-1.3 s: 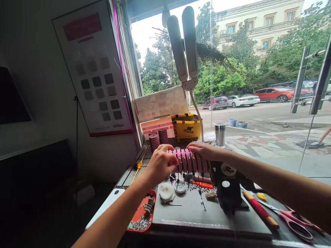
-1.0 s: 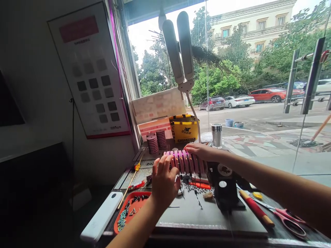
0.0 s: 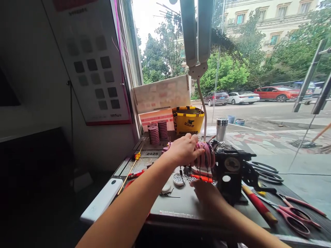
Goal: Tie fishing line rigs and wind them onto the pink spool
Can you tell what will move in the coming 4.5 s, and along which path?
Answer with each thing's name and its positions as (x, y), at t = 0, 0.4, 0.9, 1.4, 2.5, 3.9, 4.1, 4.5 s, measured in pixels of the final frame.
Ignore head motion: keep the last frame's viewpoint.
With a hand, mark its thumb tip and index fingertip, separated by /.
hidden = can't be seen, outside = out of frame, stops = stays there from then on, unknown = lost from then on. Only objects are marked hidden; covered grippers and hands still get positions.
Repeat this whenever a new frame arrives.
row of pink spools: (193, 155) (194, 155) (194, 146) (191, 147) (187, 151) (191, 151) stops
left hand: (203, 150)/(196, 144) (203, 148)/(196, 143) (200, 148)/(197, 144) (200, 141)/(200, 138) (207, 136)/(197, 141) (209, 132)/(198, 140) (208, 133)/(198, 141) (206, 138)/(197, 147)
right hand: (198, 192)/(190, 189) (206, 195)/(202, 199) unknown

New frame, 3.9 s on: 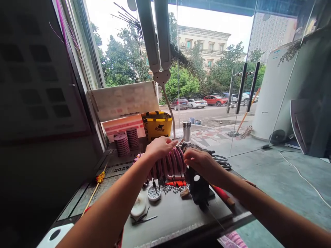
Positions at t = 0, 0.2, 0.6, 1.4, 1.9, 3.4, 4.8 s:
left hand: (180, 140)/(170, 150) (179, 141)/(170, 151) (178, 147)/(170, 158) (171, 148)/(170, 156) (172, 157)/(175, 151) (167, 147)/(173, 156) (180, 161)/(172, 157)
right hand: (184, 159)/(187, 165) (185, 159)/(188, 163) (176, 206)/(169, 206) unknown

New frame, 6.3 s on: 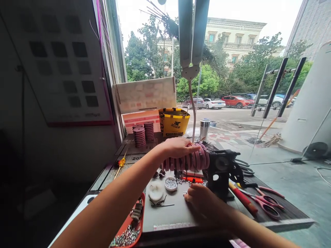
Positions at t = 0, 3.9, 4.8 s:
left hand: (202, 148)/(192, 152) (200, 143)/(193, 148) (198, 142)/(191, 149)
right hand: (193, 199)/(189, 202) (198, 179)/(200, 185) (209, 163)/(207, 166)

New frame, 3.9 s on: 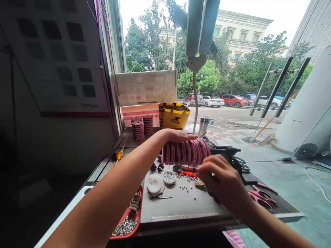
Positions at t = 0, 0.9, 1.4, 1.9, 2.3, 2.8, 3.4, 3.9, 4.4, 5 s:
left hand: (201, 137)/(193, 141) (199, 135)/(190, 143) (198, 135)/(190, 143) (200, 135)/(186, 143) (202, 135)/(186, 143) (199, 135)/(190, 142) (197, 136)/(190, 143) (193, 137)/(190, 145) (193, 133)/(191, 143) (191, 132)/(191, 142)
right hand: (197, 171)/(198, 177) (210, 156)/(207, 159) (207, 155)/(205, 157) (208, 155)/(206, 161) (208, 156)/(206, 162) (197, 178)/(194, 181) (190, 187)/(188, 194) (180, 153)/(179, 158) (169, 153)/(168, 160) (168, 154)/(167, 163)

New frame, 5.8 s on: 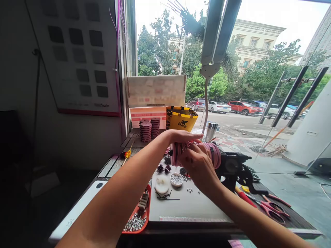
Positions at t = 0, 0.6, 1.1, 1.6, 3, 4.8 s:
left hand: (203, 135)/(201, 144) (213, 145)/(200, 149) (209, 142)/(196, 152) (208, 143)/(196, 151) (208, 143)/(198, 150) (209, 143)/(199, 153)
right hand: (181, 156)/(181, 162) (194, 189)/(190, 191) (203, 187)/(199, 191) (204, 151)/(201, 155) (206, 158)/(206, 166) (213, 234)/(211, 240)

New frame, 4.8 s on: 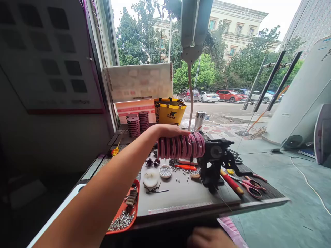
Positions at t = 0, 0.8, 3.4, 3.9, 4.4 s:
right hand: (195, 224)/(195, 229) (186, 148)/(186, 152) (185, 183)/(181, 183) (183, 184)/(181, 189) (182, 145)/(181, 148)

